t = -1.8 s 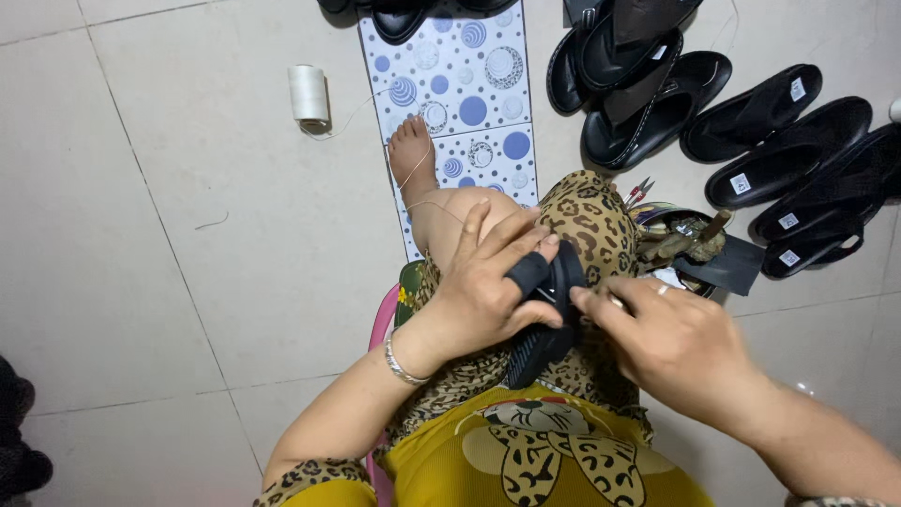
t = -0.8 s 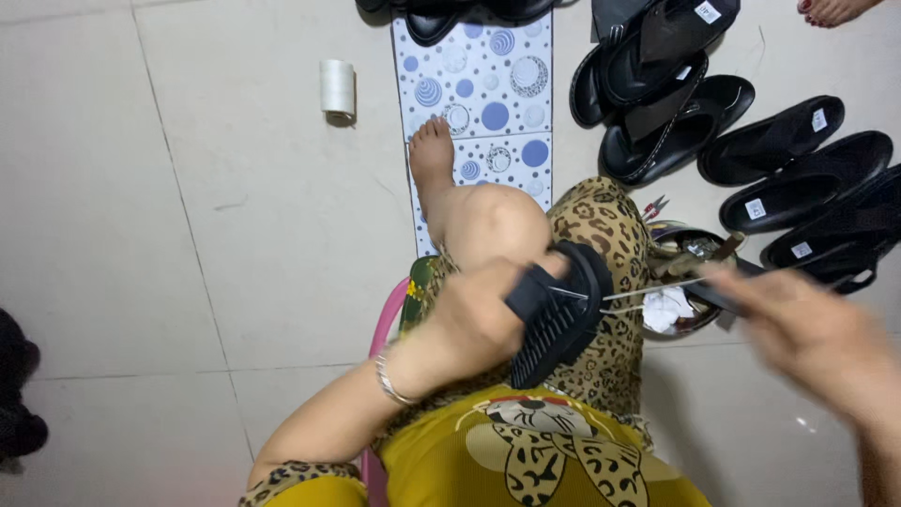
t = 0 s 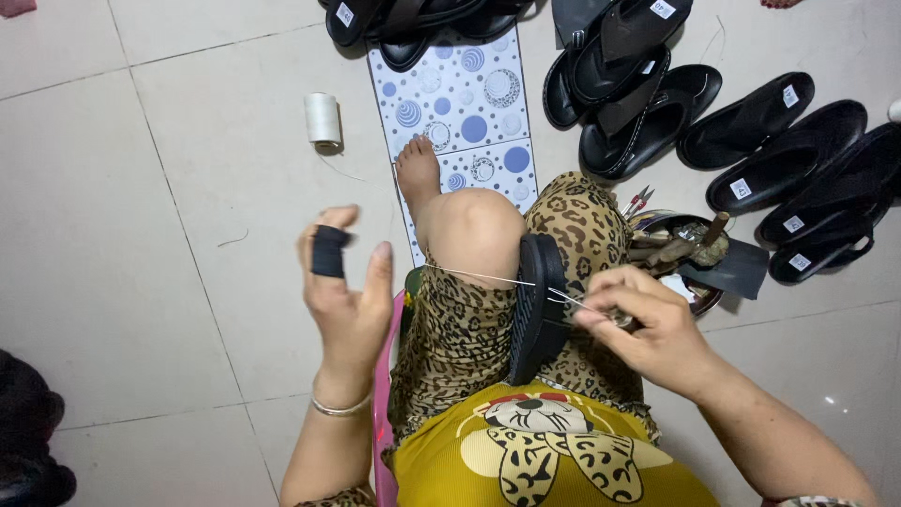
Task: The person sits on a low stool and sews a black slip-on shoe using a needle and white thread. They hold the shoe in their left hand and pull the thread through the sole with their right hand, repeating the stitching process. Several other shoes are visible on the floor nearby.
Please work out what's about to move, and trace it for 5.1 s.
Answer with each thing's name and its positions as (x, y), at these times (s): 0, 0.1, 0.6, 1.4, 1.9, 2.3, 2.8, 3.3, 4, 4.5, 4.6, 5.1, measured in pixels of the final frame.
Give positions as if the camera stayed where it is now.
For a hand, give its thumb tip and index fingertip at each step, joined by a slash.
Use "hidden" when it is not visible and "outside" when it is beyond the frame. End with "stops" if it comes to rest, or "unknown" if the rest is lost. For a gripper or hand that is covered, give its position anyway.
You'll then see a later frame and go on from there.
sewing awl needle: (608, 313) (644, 318) (606, 322) (586, 320) (591, 302) (595, 287) (591, 285) (587, 282) (618, 300) (591, 298) (594, 290) (900, 171)
white thread strand: (500, 279) (504, 281) (529, 286) (556, 295) (569, 278) (519, 272) (537, 272) (543, 273) (569, 287) stops
left hand: (385, 251)/(358, 217) (416, 261)/(399, 232) (490, 288)/(502, 274) (556, 167)/(551, 139) (387, 127)/(399, 155) (489, 248)/(493, 221) (561, 306)/(539, 247) (522, 305)/(532, 305) (547, 293)/(526, 249) (543, 317)/(524, 259) (543, 315)/(524, 262) (516, 351)/(462, 355)
right hand: (581, 335)/(582, 310) (602, 340)/(597, 334) (613, 331)/(589, 308) (576, 336)/(571, 314) (661, 234)/(655, 235) (610, 313)/(578, 288) (594, 310)/(578, 283) (584, 300)/(586, 278) (627, 306)/(615, 310) (592, 296)/(630, 306) (586, 292)/(623, 298) (853, 149)/(853, 151)

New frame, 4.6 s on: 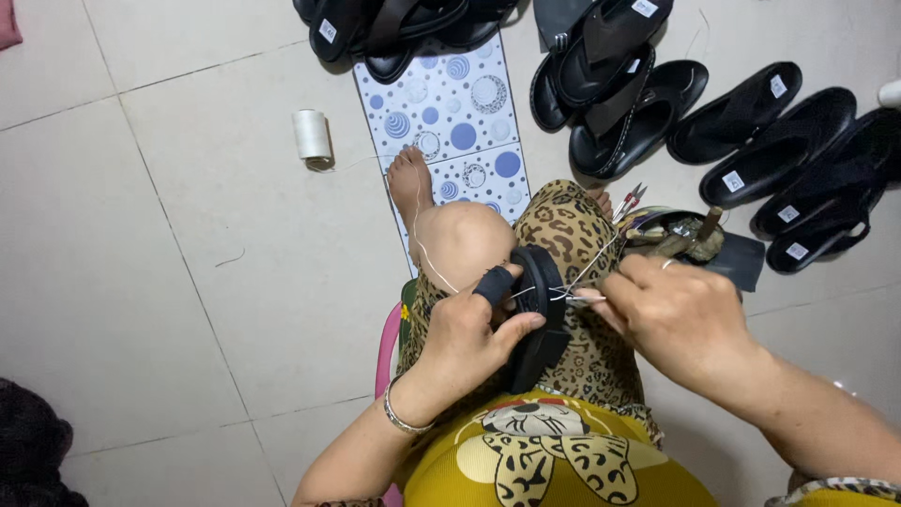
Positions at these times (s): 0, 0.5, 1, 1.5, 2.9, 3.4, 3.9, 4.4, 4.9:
black slip-on sandal: (536, 315) (530, 323) (531, 321) (533, 323) (504, 299) (530, 284) (531, 291) (531, 285) (531, 296)
sewing awl needle: (587, 300) (887, 165) (858, 164) (831, 163) (696, 323) (650, 325) (600, 328) (570, 322) (581, 321)
white thread strand: (563, 293) (561, 291) (549, 293) (579, 284) (561, 302) (501, 323) (517, 332) (534, 323) (454, 331)
left hand: (538, 328)/(517, 275) (513, 364)/(461, 370) (529, 369)/(465, 371) (509, 373)/(503, 383) (526, 333)/(487, 286) (397, 288)/(396, 288) (545, 355)/(524, 266) (531, 346)/(511, 294) (552, 354)/(555, 346)
right hand: (579, 303)/(617, 307) (839, 145)/(839, 146) (565, 301)/(561, 295) (802, 162)/(800, 151) (659, 322)/(651, 329) (642, 340)/(623, 304) (628, 357)/(561, 336) (572, 337)/(559, 316) (584, 340)/(578, 311)

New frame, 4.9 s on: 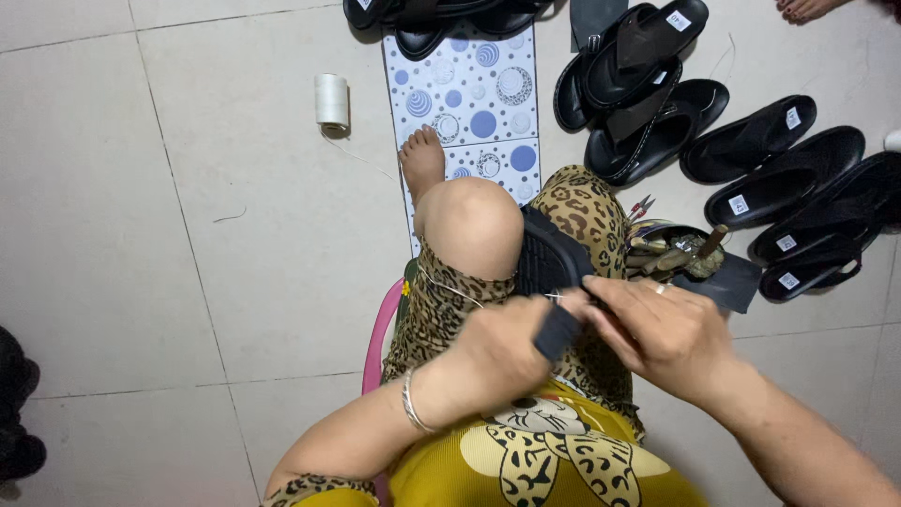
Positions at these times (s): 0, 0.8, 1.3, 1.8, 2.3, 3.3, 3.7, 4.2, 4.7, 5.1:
sewing awl needle: (591, 300) (684, 306) (669, 324) (619, 338) (568, 345) (611, 333) (703, 262) (610, 303) (575, 300) (585, 301)
white thread strand: (465, 294) (578, 320) (578, 310) (564, 324) (528, 304) (501, 274) (533, 302) (541, 303) (548, 299) (549, 301)
left hand: (561, 327)/(565, 320) (430, 299)/(414, 269) (560, 361)/(548, 375) (569, 450)/(543, 440) (500, 378)/(511, 395) (401, 172)/(436, 166) (359, 199)/(372, 214) (552, 337)/(543, 252) (550, 321)/(541, 275) (547, 322)/(549, 292)
right hand: (592, 319)/(590, 290) (655, 320)/(644, 319) (642, 324)/(628, 314) (588, 343)/(584, 337) (549, 346)/(542, 330) (581, 327)/(567, 354) (694, 250)/(703, 201) (636, 329)/(584, 308) (590, 316)/(581, 299) (588, 322)/(589, 300)

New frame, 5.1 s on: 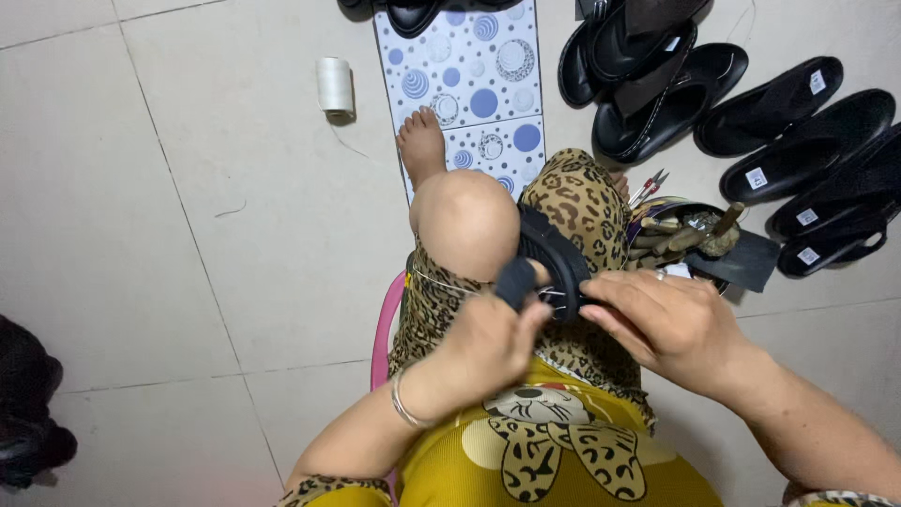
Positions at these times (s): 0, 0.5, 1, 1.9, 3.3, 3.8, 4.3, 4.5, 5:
sewing awl needle: (586, 297) (669, 305) (602, 338) (635, 325) hidden (591, 289) (800, 318) (664, 307) (619, 320)
white thread strand: (549, 297) (574, 308) (531, 297) (530, 291) (540, 285) (547, 310) (562, 286) (563, 298) (565, 304)
left hand: (547, 319)/(548, 288) (570, 358)/(551, 377) (546, 399)/(559, 396) (374, 159)/(408, 151) (566, 320)/(544, 249) (513, 317)/(521, 303) (504, 300)/(508, 282) (456, 330)/(458, 334) (546, 329)/(539, 247)
right hand: (590, 319)/(590, 296) (658, 338)/(640, 301) (569, 347)/(552, 327) (599, 322)/(579, 341) (622, 314)/(598, 294) (596, 316)/(591, 283) (778, 339)/(748, 276) (666, 332)/(637, 296) (589, 339)/(578, 338)

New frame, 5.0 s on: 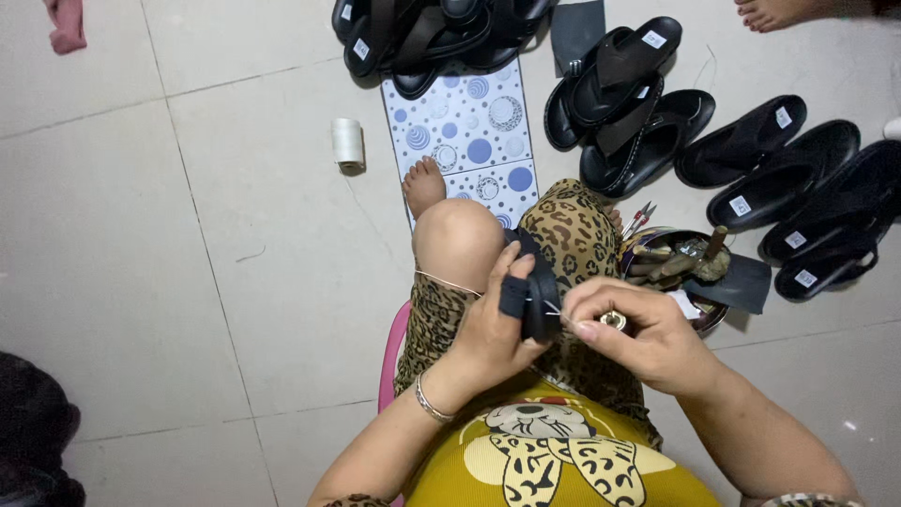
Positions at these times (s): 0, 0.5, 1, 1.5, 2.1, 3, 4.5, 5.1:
black slip-on sandal: (536, 286) (528, 264) (524, 263) (524, 263) (524, 263) (526, 256) stops
sewing awl needle: (602, 321) (723, 273) (822, 232) (593, 374) (580, 356) (566, 334) (583, 342) (789, 281)
white thread strand: (553, 310) (535, 354) (564, 342) (505, 319) (553, 337) (527, 333) (564, 329) (570, 340)
left hand: (541, 340)/(527, 261) (518, 332)/(531, 315) (508, 390)/(506, 406) (397, 228)/(425, 221) (381, 254)/(378, 242) (536, 351)/(521, 306) (550, 364)/(538, 300) (483, 430)/(474, 448)
right hand: (577, 340)/(567, 340) (554, 365)/(554, 369) (783, 229)/(792, 205) (558, 382)/(547, 391) (643, 316)/(639, 264) (565, 347)/(560, 336) (593, 357)/(577, 335) (795, 234)/(804, 236)

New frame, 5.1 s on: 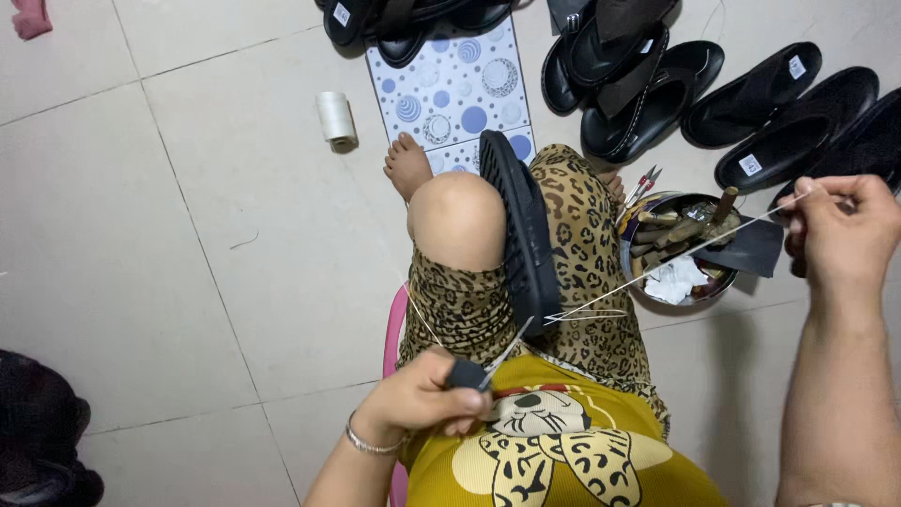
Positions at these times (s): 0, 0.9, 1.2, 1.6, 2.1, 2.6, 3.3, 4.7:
black slip-on sandal: (521, 234) (521, 234) (521, 234) (501, 220) (499, 229) (513, 229) stops
sewing awl needle: (802, 239) (709, 259) (676, 266) (622, 283) (546, 307) (558, 314) (556, 305) (548, 343)
white thread strand: (570, 313) (514, 324) (533, 316) (518, 314) (489, 310) (489, 310) (521, 316) (491, 300)
left hand: (481, 409)/(473, 428) (306, 213)/(318, 226) (362, 263)/(323, 249) (500, 329)/(482, 333) (493, 330)/(484, 329) (522, 332)/(492, 357) (495, 340)/(499, 342) (511, 384)/(521, 375)
right hand: (809, 189)/(819, 191) (562, 282)/(553, 309) (675, 254)/(690, 201) (583, 322)/(558, 290) (555, 337)/(518, 316) (572, 352)/(527, 308) (560, 321)/(560, 302) (539, 341)/(524, 330)

